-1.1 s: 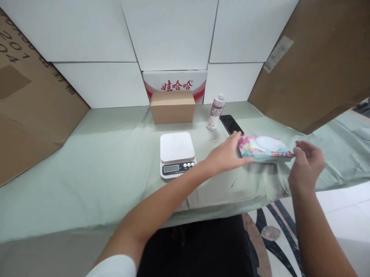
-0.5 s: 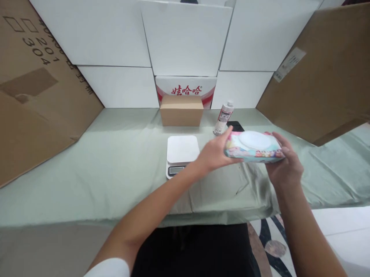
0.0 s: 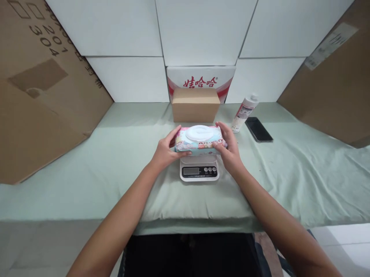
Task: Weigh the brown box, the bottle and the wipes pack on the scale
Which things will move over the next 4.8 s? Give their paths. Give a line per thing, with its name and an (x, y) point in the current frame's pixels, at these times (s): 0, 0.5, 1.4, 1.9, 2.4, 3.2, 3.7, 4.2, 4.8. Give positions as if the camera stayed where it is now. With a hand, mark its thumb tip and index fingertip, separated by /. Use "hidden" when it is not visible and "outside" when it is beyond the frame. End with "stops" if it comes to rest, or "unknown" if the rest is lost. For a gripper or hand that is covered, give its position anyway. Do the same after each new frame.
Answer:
colorful wet wipes pack: (199, 140) (199, 141) (198, 141) (198, 140) (198, 141) (295, 163) (297, 165) (299, 164) (300, 163)
left hand: (192, 156)/(181, 127) (191, 157)/(181, 127) (191, 155)/(181, 127) (191, 156)/(181, 126) (191, 155)/(181, 126) (291, 178)/(274, 141) (276, 167)/(277, 153) (181, 256)/(189, 228) (161, 110)/(168, 107)
right hand: (212, 142)/(216, 124) (211, 145)/(219, 125) (215, 144)/(218, 125) (215, 144)/(218, 125) (212, 147)/(217, 125) (326, 159)/(314, 148) (322, 162)/(317, 154) (324, 161)/(325, 154) (223, 114)/(224, 108)

